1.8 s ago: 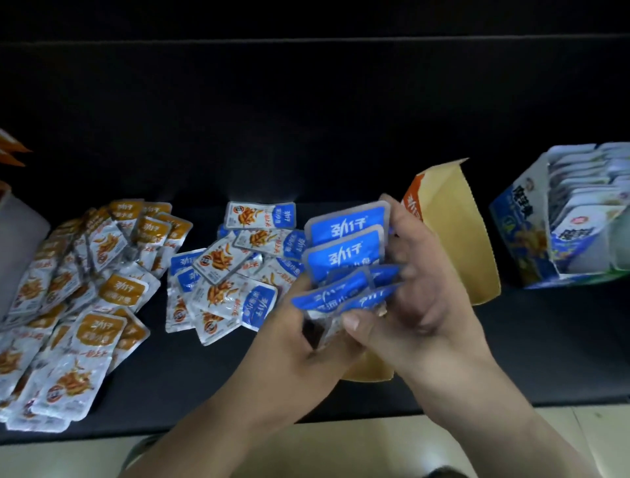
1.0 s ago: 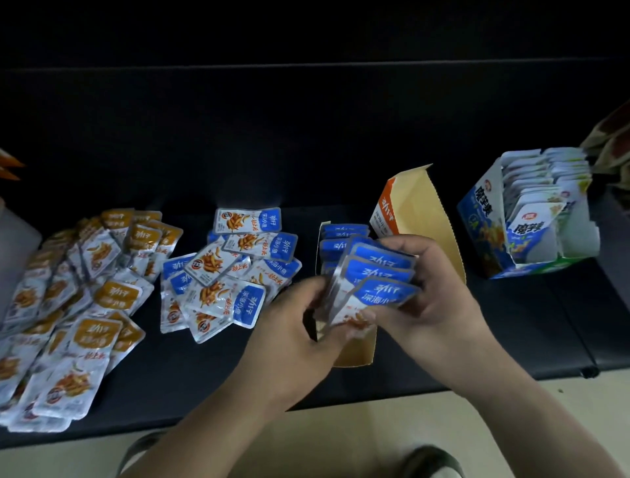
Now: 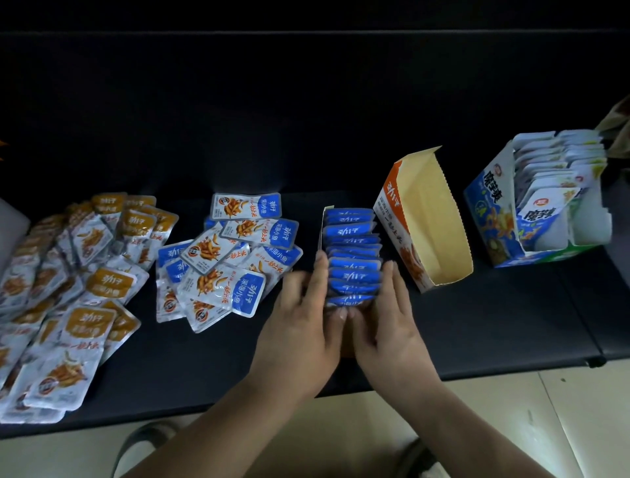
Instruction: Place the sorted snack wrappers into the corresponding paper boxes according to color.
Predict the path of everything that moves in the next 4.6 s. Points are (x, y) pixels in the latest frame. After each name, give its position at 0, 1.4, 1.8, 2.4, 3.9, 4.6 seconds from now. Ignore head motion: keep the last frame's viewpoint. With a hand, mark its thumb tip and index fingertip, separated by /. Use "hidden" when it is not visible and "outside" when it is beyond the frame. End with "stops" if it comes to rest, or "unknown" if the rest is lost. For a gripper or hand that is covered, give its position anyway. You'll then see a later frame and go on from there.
stack of blue snack packets: (224, 281) (224, 281) (219, 272) (212, 315) (221, 310) (245, 345)
left hand: (347, 304)/(319, 244) (217, 303)/(204, 272) (221, 302)/(211, 266) (213, 355)/(198, 320) (209, 326)/(217, 320) (163, 311)/(160, 313)
right hand: (349, 308)/(385, 256) (212, 304)/(204, 289) (224, 267)/(236, 227) (227, 276)/(217, 257) (219, 304)/(214, 290) (243, 334)/(248, 315)

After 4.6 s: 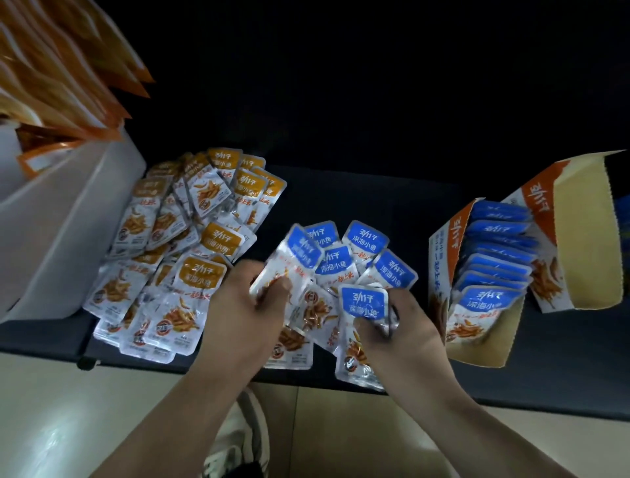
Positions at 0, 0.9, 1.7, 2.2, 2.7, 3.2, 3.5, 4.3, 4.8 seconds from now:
stack of blue snack packets: (362, 330) (421, 302) outside (612, 328) (553, 302) (505, 324) (518, 330) (490, 316) (501, 314)
left hand: (283, 278)/(279, 279) (324, 325)/(327, 295) (559, 327)/(563, 301) (552, 353)/(597, 273) (483, 337)/(492, 296) (466, 350)/(469, 317) (490, 361)/(486, 317) (475, 341)/(477, 295) (478, 347)/(488, 296)
right hand: (360, 318)/(367, 300) (408, 303)/(418, 255) outside (564, 322)/(598, 264) (554, 334)/(575, 273) (508, 359)/(502, 300) (528, 369)/(524, 278) (491, 338)/(512, 294) (509, 351)/(535, 294)

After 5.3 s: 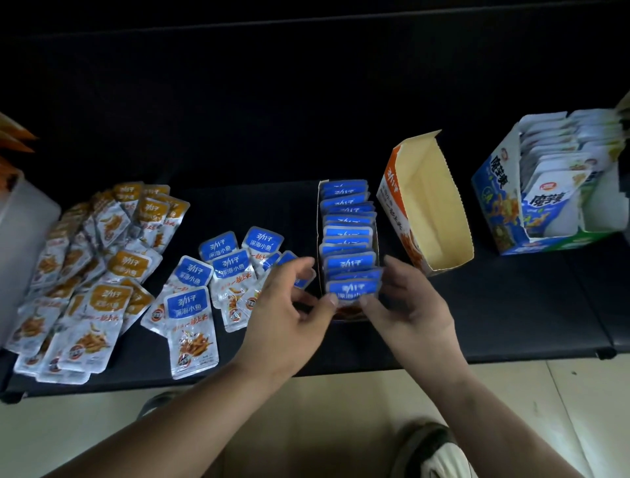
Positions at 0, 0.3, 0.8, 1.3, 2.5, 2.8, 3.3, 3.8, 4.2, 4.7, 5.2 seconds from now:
stack of blue snack packets: (224, 292) (224, 292) (224, 292) (219, 285) (247, 291) (241, 289) (226, 294) (235, 275) (228, 266) (225, 274) (224, 279)
left hand: (334, 296)/(321, 261) (311, 305)/(307, 289) (200, 336)/(171, 309) (211, 325)/(197, 284) (260, 305)/(248, 267) (256, 297)/(243, 274) (241, 309)/(218, 256) (246, 315)/(224, 262) (246, 317)/(237, 284) (250, 319)/(233, 282) (255, 311)/(236, 269)
right hand: (363, 303)/(382, 262) (369, 292)/(390, 267) (233, 318)/(253, 274) (239, 311)/(242, 286) (259, 301)/(267, 263) (254, 291)/(268, 258) (237, 257)/(261, 243) (229, 275)/(254, 196) (222, 283)/(242, 199) (234, 229)/(234, 245) (228, 224)/(233, 245)

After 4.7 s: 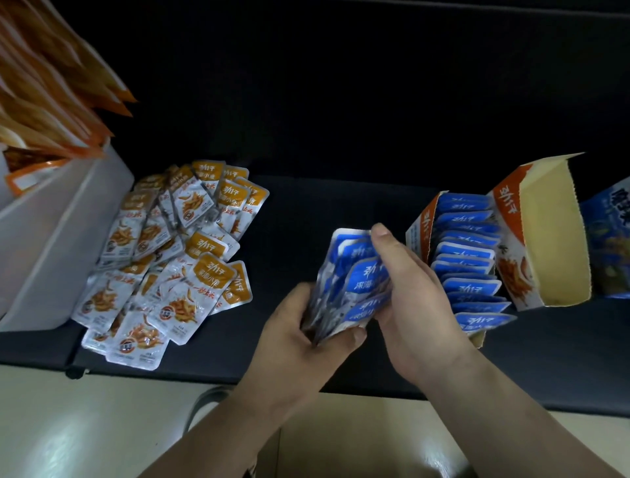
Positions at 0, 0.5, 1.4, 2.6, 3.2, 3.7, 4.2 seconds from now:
stack of blue snack packets: (348, 283) (351, 289) (355, 293) (620, 337) outside (541, 306) (504, 309)
left hand: (363, 335)/(343, 290) (373, 329)/(351, 277) (365, 340)/(351, 294) (546, 368)/(538, 307) (460, 329)/(459, 337) (430, 345)/(435, 334) (439, 340)/(436, 330)
right hand: (369, 234)/(352, 251) (363, 229)/(354, 251) (385, 234)/(355, 243) (589, 361)/(601, 251) (585, 346)/(608, 282) (503, 330)/(531, 268) (496, 336)/(513, 271)

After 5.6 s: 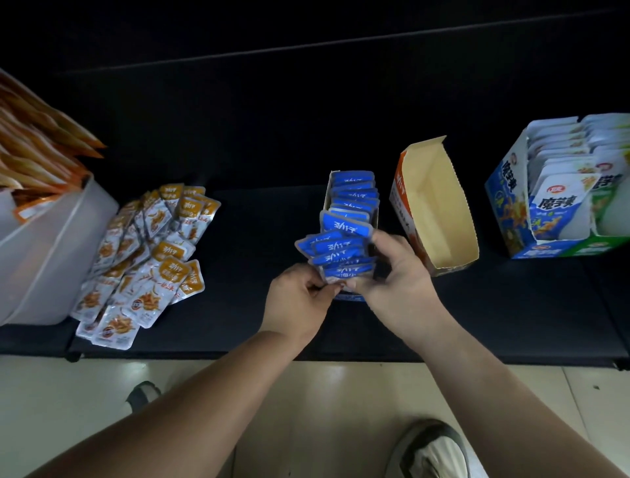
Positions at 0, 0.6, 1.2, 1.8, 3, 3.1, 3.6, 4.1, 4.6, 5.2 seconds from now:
stack of blue snack packets: (340, 251) (340, 244) (350, 242) (361, 242) (357, 252) (358, 250) (355, 265) (354, 267) (362, 265) (355, 261)
left hand: (338, 286)/(335, 281) (346, 279)/(325, 229) (355, 280)/(333, 224) (361, 280)/(317, 210) (343, 283)/(338, 264) (337, 268)/(337, 240) (333, 245)/(345, 245) (320, 250)/(343, 237) (345, 268)/(349, 244) (342, 252)/(343, 221)
right hand: (348, 280)/(348, 231) (365, 287)/(396, 241) (374, 281)/(376, 269) (364, 284)/(396, 230) (367, 290)/(361, 234) (368, 290)/(371, 223) (364, 296)/(363, 236) (357, 295)/(363, 226) (366, 289)/(388, 240) (366, 284)/(387, 232)

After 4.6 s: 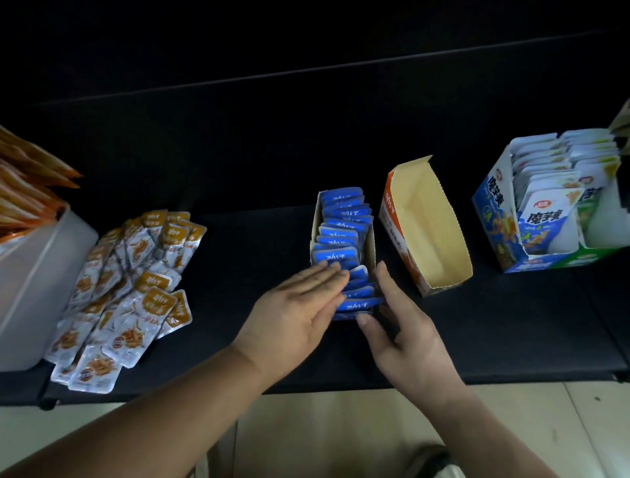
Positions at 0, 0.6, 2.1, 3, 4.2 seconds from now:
orange paper box with blue packets: (344, 253) (344, 253) (348, 250) (414, 212) (440, 216)
empty orange paper box: (426, 227) (426, 227) (430, 236) (479, 356) (383, 216)
left hand: (338, 297)/(342, 270) (335, 280)/(335, 247) (367, 317)/(336, 255) (438, 277)/(402, 214) (385, 269)/(371, 219)
right hand: (362, 317)/(381, 265) (362, 312)/(380, 257) (415, 295)/(428, 305) (525, 406)/(506, 361) (429, 284)/(474, 241)

